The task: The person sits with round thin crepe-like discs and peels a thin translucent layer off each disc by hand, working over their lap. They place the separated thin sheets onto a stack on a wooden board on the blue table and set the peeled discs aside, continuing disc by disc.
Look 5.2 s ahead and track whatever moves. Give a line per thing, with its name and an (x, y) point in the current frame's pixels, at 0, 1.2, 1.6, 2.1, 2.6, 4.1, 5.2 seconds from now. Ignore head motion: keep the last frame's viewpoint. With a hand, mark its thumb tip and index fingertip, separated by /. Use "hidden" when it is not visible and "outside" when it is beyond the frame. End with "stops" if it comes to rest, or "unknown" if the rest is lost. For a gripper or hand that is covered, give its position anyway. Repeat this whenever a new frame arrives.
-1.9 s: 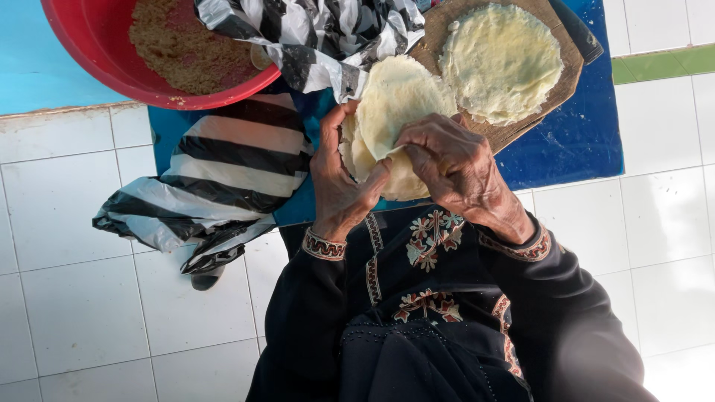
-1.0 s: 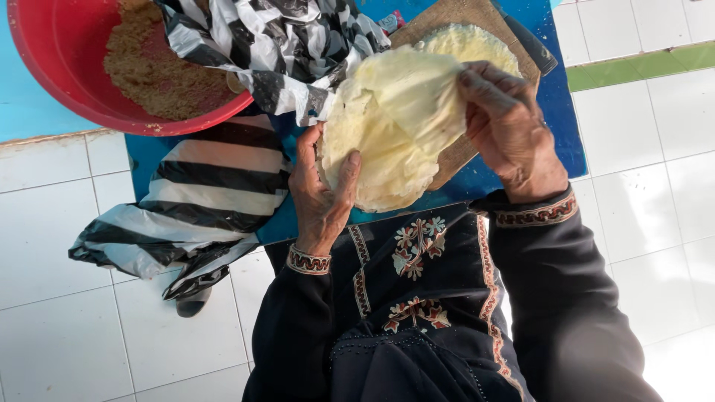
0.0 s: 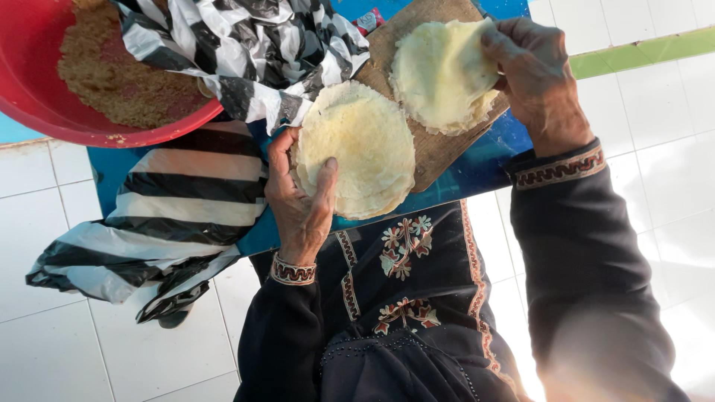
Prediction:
thin pale crepe sheet: (447, 73) (433, 52) (433, 52) (433, 52) hidden hidden hidden
thin pale crepe sheet: (356, 150) (354, 124) (382, 110) (475, 80) (451, 72) stops
thin pale crepe sheet: hidden hidden hidden (362, 150) (379, 137) (376, 157) (512, 139)
left hand: (330, 161)/(299, 128) (351, 165)/(303, 118) (344, 170)/(308, 126) (349, 167)/(305, 123) (358, 152)/(346, 134) (366, 162)/(351, 150) (341, 149)/(336, 151)
right hand: (489, 33)/(479, 34) (385, 138)/(382, 133) (470, 54)/(457, 58) (530, 31)/(513, 42) (418, 191)/(408, 182) (411, 173)/(409, 162) (578, 133)/(582, 123)

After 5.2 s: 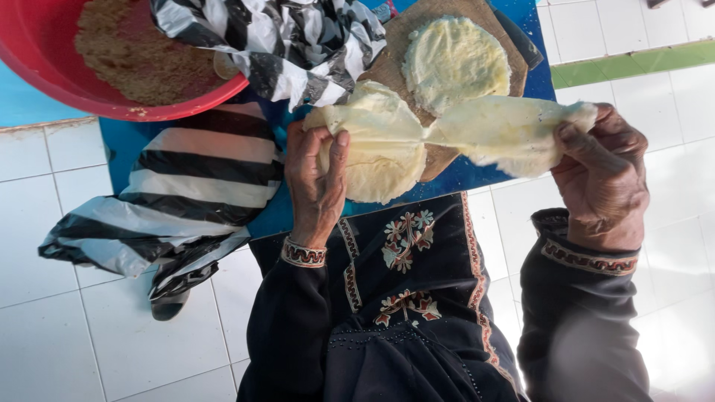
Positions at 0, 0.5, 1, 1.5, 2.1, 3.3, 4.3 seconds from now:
thin pale crepe sheet: (508, 134) (525, 99) (455, 61) (463, 56) (454, 58) (463, 49) (463, 49)
left hand: (347, 135)/(341, 138) (343, 127)/(335, 130) (343, 127)/(335, 130) (341, 131)/(338, 125) (346, 141)/(340, 119) (383, 155)/(359, 129) (390, 161)/(360, 120)
right hand: (570, 129)/(574, 120) (581, 64)/(574, 56) (487, 63)/(499, 41) (517, 46)/(517, 34) (491, 32)/(491, 26) (397, 121)/(394, 126) (410, 138)/(400, 124)

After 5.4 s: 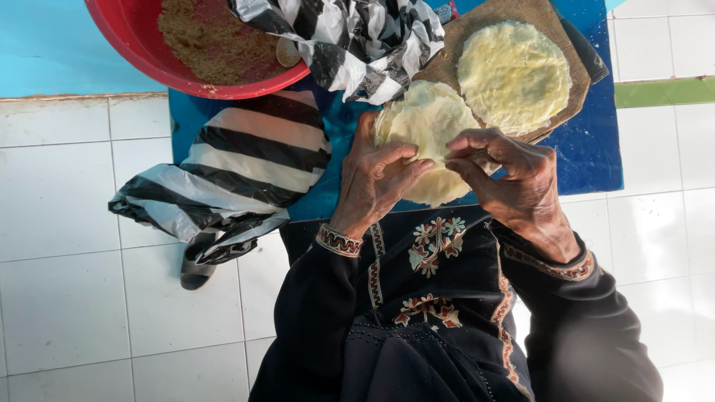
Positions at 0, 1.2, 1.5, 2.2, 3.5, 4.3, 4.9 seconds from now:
torn crepe sheet: (427, 136) (416, 123) (462, 87) (324, 157) (305, 155) stops
thin pale crepe sheet: hidden hidden (433, 149) hidden (434, 132) (427, 130) (529, 128)
left hand: (430, 164)/(416, 149) (406, 138)/(409, 132) (401, 134)/(405, 112) (396, 157)/(384, 100) (402, 175)/(381, 92) (422, 162)/(384, 93) (410, 155)/(381, 99)
right hand: (454, 159)/(458, 144) (431, 151)/(442, 133) (495, 88)/(503, 89) (357, 150)/(350, 113) (425, 198)/(429, 180) (456, 161)/(448, 153) (595, 76)/(578, 80)

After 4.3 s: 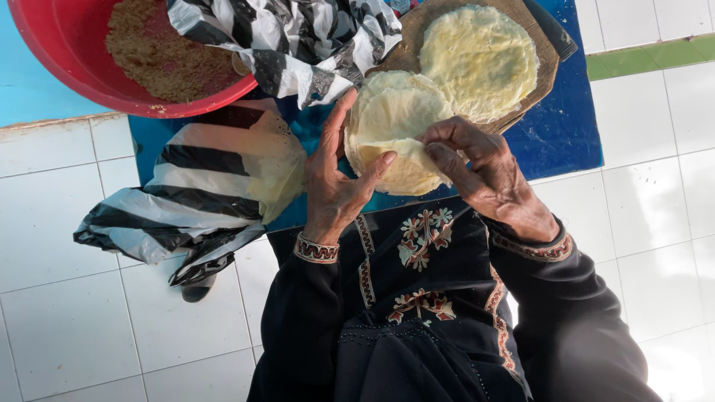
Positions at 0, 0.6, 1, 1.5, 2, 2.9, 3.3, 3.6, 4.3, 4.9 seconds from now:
thin pale crepe sheet: (398, 125) (497, 114) (481, 32) (472, 64) (477, 72) stops
round yellow crepe disc: hidden (391, 135) (391, 135) (391, 135) (391, 135) (399, 132) (396, 132) (396, 134) (393, 133) (412, 133)
left hand: (395, 158)/(349, 92) (383, 152)/(347, 98) (372, 153)/(334, 99) (371, 154)/(333, 100) (361, 164)/(327, 99) (381, 174)/(341, 100) (395, 163)/(335, 94) (390, 157)/(338, 99) (381, 151)/(335, 98) (374, 148)/(362, 127)
right hand: (429, 154)/(421, 146) (555, 56)/(540, 61) outside (514, 54)/(521, 37) (419, 189)/(415, 175) (418, 172)/(417, 166) (423, 166)/(421, 155) (420, 186)/(420, 163) (427, 165)/(422, 150) (444, 147)/(442, 135)

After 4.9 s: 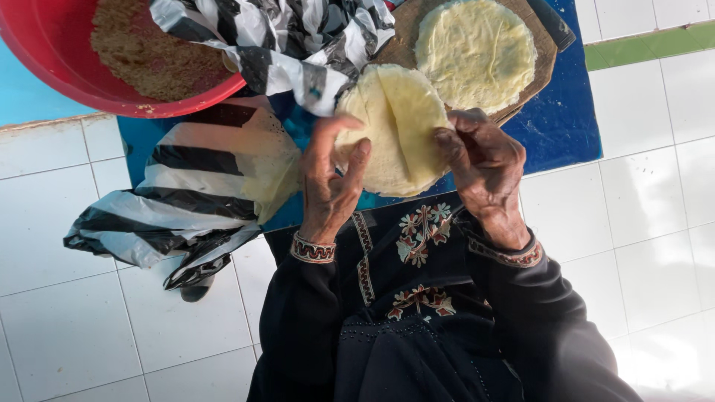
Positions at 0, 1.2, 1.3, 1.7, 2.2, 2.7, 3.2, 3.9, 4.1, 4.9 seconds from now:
round yellow crepe disc: (410, 125) (482, 71) (512, 62) (557, 132) (489, 227) (449, 237) (451, 246) (442, 241) (445, 248) (460, 251)
left hand: (371, 141)/(358, 120) (367, 140)/(365, 124) (366, 140)/(359, 114) (374, 151)/(359, 121) (442, 233)/(440, 215) (437, 251)/(436, 238) (454, 253)/(457, 243) (449, 246)/(449, 234) (452, 257)/(444, 235) (464, 275)/(458, 263)
right hand: (442, 138)/(440, 127) (556, 36)/(537, 37) (599, 18)/(579, 13) (631, 98)/(615, 84) (545, 204)/(533, 188) (464, 266)/(473, 239) (460, 260)/(455, 241) (453, 265)/(453, 247) (458, 266)/(452, 250) (474, 271)/(463, 260)

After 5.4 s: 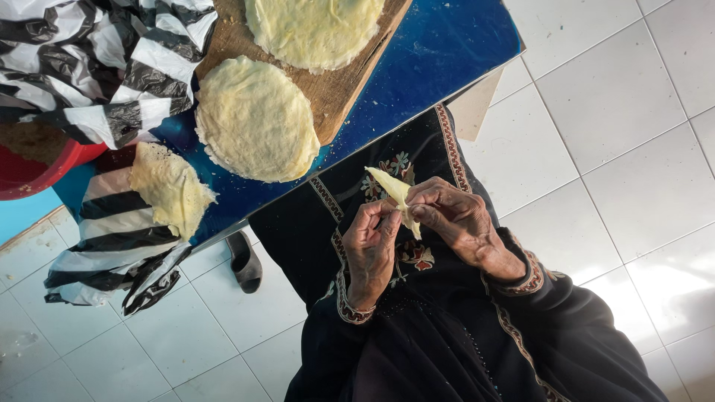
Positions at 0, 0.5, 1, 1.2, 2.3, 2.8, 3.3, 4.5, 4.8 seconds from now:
round yellow crepe disc: (399, 199) (400, 206) (390, 206) (384, 205) (395, 229) (384, 220) (384, 228) (385, 222) (379, 217)
left hand: (399, 215)/(398, 208) (396, 214)/(390, 208) (377, 209)/(375, 200) (390, 216)/(385, 209) (381, 229)/(376, 214) (384, 226)/(378, 222) (387, 231)/(373, 218) (363, 222)/(366, 214) (384, 227)/(376, 218)
right hand: (419, 210)/(410, 211) (419, 208)/(412, 202) (419, 203)/(406, 198) (409, 218)/(399, 201) (401, 218)/(394, 214) (400, 228)/(391, 212) (399, 224)/(396, 214) (405, 210)/(391, 207) (398, 215)/(390, 211)

